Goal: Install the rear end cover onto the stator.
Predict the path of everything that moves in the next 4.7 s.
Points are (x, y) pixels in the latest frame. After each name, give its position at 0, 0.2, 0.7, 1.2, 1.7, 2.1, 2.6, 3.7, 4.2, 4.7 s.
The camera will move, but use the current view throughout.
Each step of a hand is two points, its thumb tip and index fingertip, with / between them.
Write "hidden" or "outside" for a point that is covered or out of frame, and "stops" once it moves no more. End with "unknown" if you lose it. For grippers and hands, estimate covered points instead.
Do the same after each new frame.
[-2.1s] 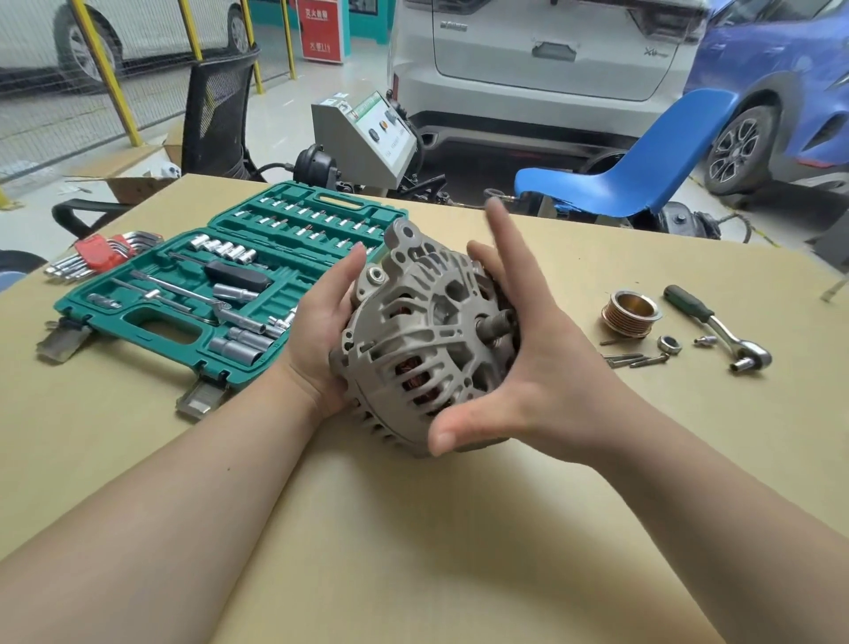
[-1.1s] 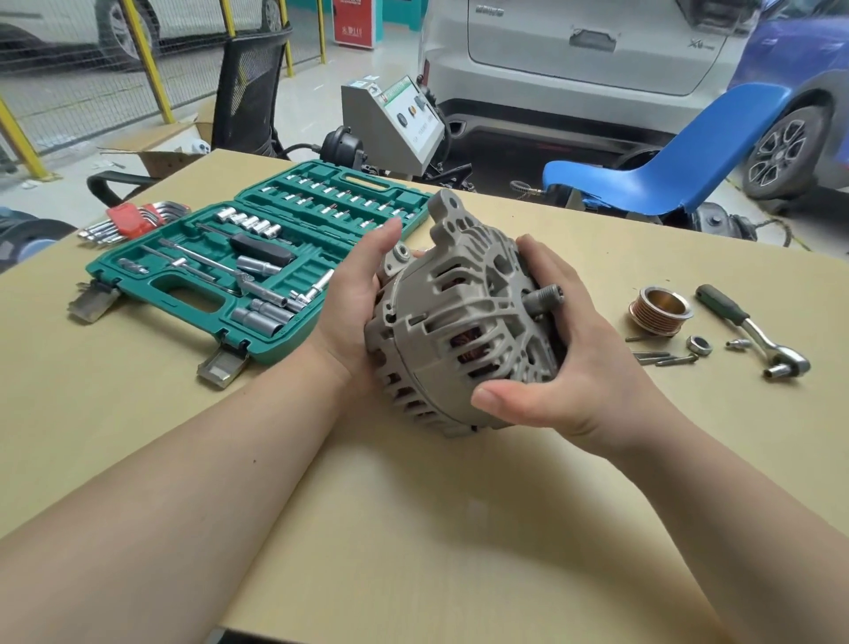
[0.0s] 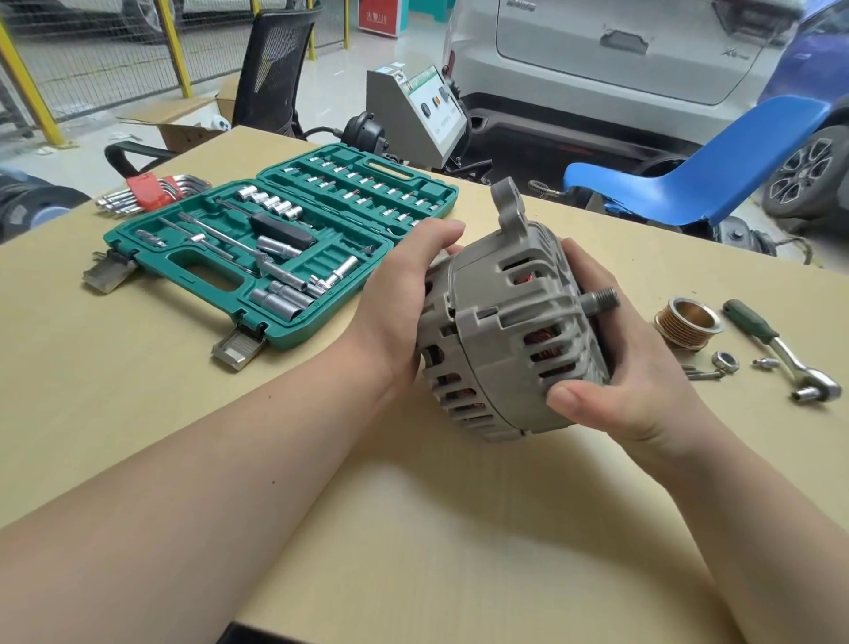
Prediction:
gray metal alternator housing: (507, 329) (503, 328) (499, 337) (565, 329) (566, 334) (573, 336) (570, 334) (586, 335) (566, 339) (567, 341)
left hand: (463, 235)/(478, 260) (466, 235)/(484, 271) (460, 221)/(530, 258) (505, 261)/(512, 256) (510, 259)/(511, 253) (517, 271)/(530, 242) (514, 264)/(526, 246) (614, 357)/(576, 238) (604, 361)/(555, 240) (601, 360)/(559, 238)
right hand: (535, 419)/(540, 256) (521, 405)/(551, 259) (499, 439)/(578, 266) (623, 321)/(552, 307) (650, 307)/(558, 294) (632, 345)/(557, 331) (630, 369)/(568, 320) (645, 336)/(605, 279) (608, 374)/(587, 279) (607, 381)/(594, 278)

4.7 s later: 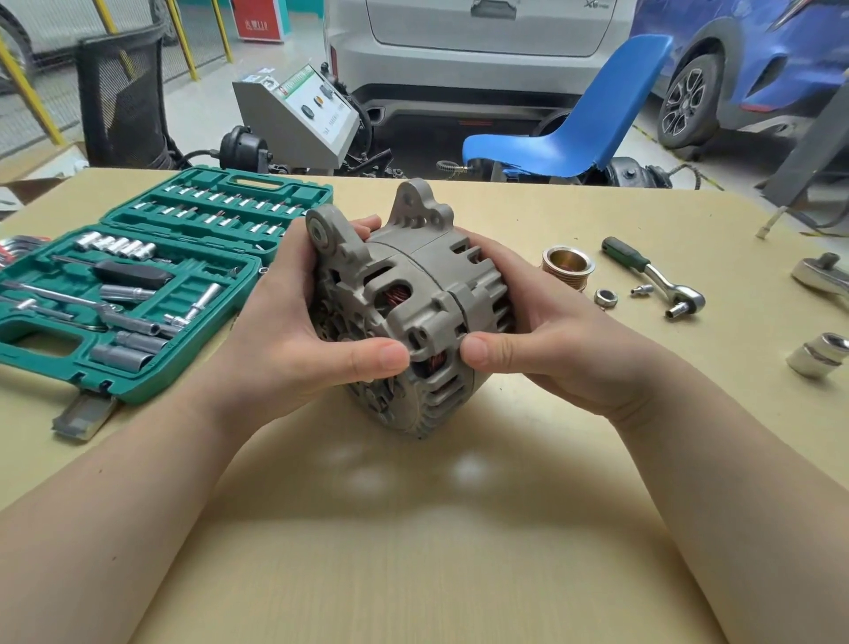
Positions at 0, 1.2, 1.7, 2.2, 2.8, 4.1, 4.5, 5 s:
gray metal alternator housing: (407, 323) (406, 322) (407, 322) (415, 323) (420, 327) (415, 328) (417, 320) (426, 325)
left hand: (406, 339)/(372, 222) (401, 325)/(368, 224) (412, 340)/(366, 241) (413, 336)/(371, 259) (380, 349)/(380, 225) (378, 321)/(381, 255) (385, 244)/(418, 263) (393, 238)/(417, 283)
right hand: (459, 351)/(438, 252) (469, 343)/(431, 259) (469, 310)/(440, 248) (472, 317)/(437, 258) (490, 332)/(448, 256) (447, 414)/(485, 257) (483, 314)/(459, 290) unknown

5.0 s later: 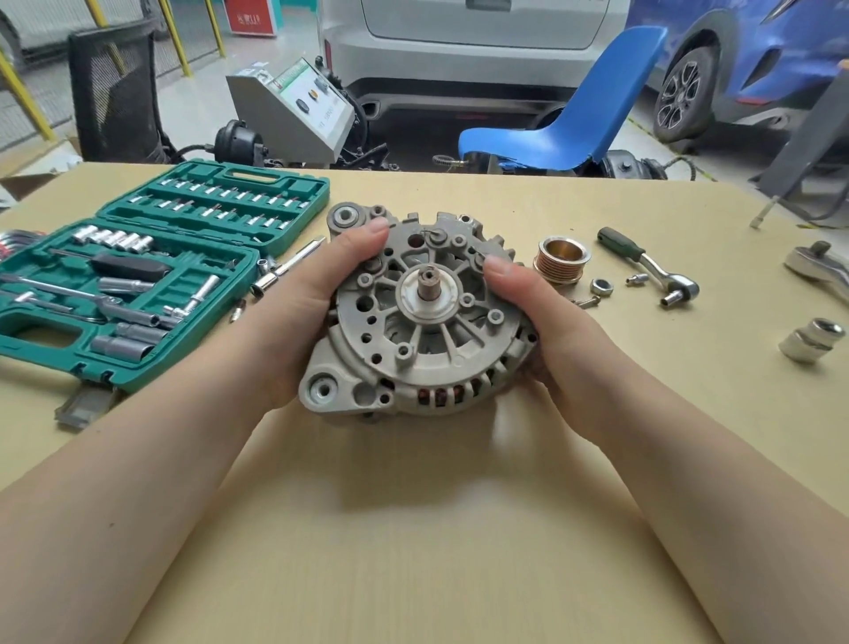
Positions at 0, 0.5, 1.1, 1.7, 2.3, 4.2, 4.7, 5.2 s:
gray metal alternator housing: (424, 312) (428, 315) (437, 326) (440, 316) (447, 320) (455, 375) (451, 349) (448, 330)
left hand: (391, 227)/(415, 270) (367, 288)/(418, 296) (375, 334)/(387, 284) (371, 399)/(389, 235) (378, 352)/(396, 229) unknown

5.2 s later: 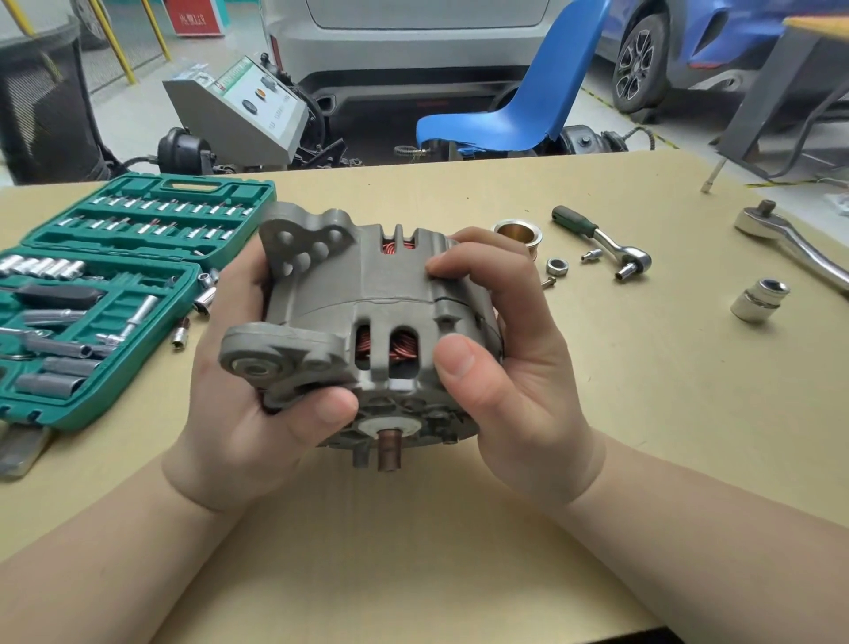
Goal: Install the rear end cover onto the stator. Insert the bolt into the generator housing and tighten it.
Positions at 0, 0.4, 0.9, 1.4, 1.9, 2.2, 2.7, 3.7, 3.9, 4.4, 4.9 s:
long thin steel bolt: hidden hidden hidden hidden (535, 284) (535, 284) (502, 293) hidden hidden hidden (459, 326)
left hand: (353, 391)/(304, 263) (354, 359)/(318, 248) (359, 349)/(326, 242) (349, 345)/(318, 243) (355, 330)/(333, 245) (352, 327)/(330, 248) (354, 332)/(326, 243) (345, 329)/(325, 245) (346, 318)/(335, 238) (353, 313)/(313, 240) (353, 309)/(322, 237)
right hand: (435, 338)/(428, 272) (441, 321)/(445, 235) (449, 308)/(443, 265) (436, 310)/(437, 261) (409, 348)/(441, 243) (416, 356)/(433, 249) (519, 287)/(513, 285) (511, 255)/(506, 253) (528, 263)/(525, 255) (469, 359)/(471, 367) (469, 322)/(472, 318)

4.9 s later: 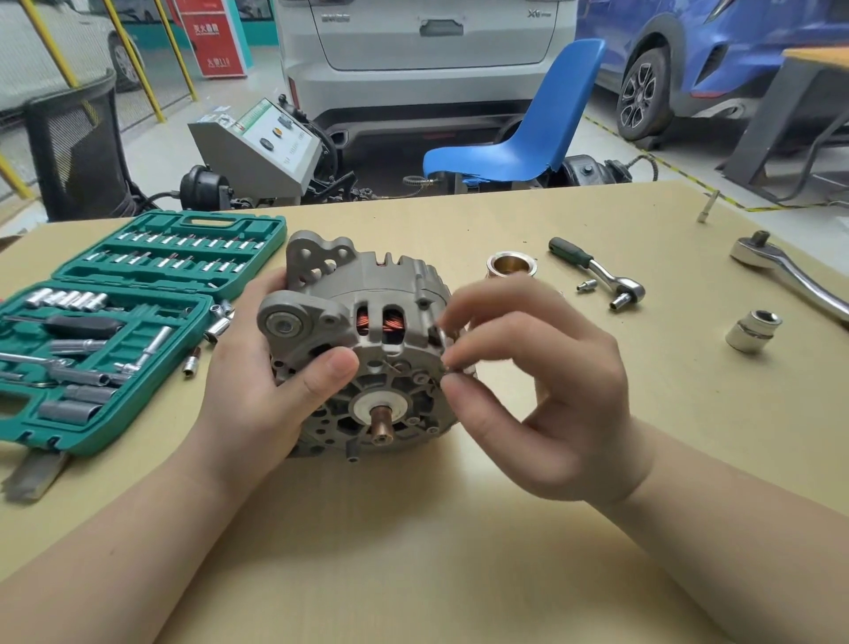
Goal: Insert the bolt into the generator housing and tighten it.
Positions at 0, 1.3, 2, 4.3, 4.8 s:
gray metal alternator housing: (369, 352) (375, 354) (371, 350) (377, 351) (387, 360)
long thin steel bolt: (446, 361) (455, 336) (446, 334) (434, 262) (447, 267)
left hand: (345, 346)/(323, 275) (324, 337)/(305, 254) (290, 334)/(294, 240) (365, 364)/(352, 274) (359, 373)/(358, 276)
right hand: (455, 357)/(458, 353) (457, 344)/(448, 288) (465, 347)/(452, 318) (450, 263)/(447, 264) (461, 274)/(459, 270)

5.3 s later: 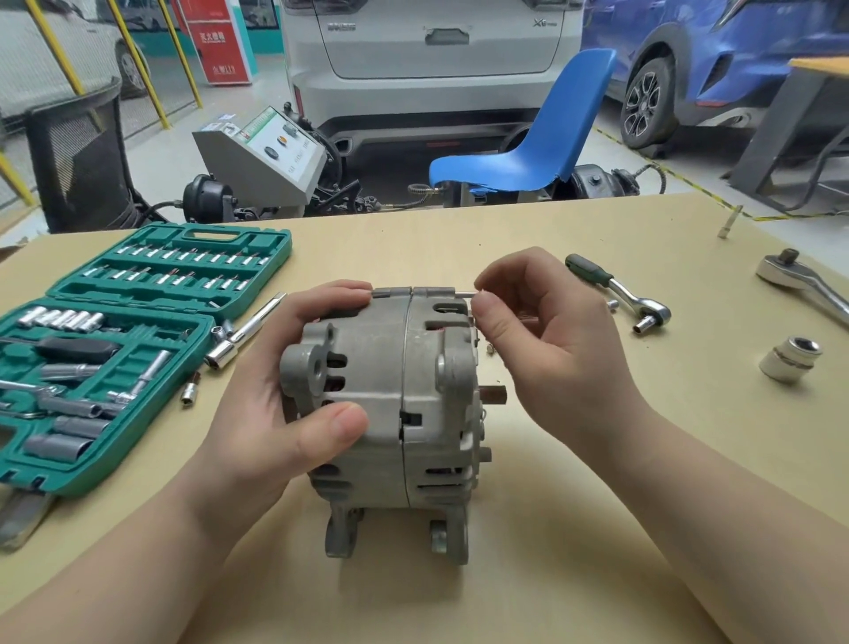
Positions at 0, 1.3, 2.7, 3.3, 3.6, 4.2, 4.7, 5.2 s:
gray metal alternator housing: (394, 401) (393, 401) (401, 403) (400, 380) (383, 385) (376, 396) (355, 391) (359, 393)
long thin steel bolt: (464, 295) (461, 296) (452, 289) (463, 289) (467, 290) (491, 352) (460, 389) (472, 406)
left hand: (366, 414)/(363, 308) (355, 414)/(365, 307) (374, 408)/(353, 302) (350, 337)/(350, 283) (333, 321)/(355, 278) (318, 271)/(354, 307) (297, 257)/(318, 289) (290, 397)/(306, 279)
right hand: (479, 294)/(479, 299) (478, 276)/(491, 317) (472, 355)/(438, 294) (480, 292)/(422, 314) (536, 297)/(525, 296) (532, 348)/(525, 344) (544, 332)/(539, 334) (493, 351)/(491, 341)

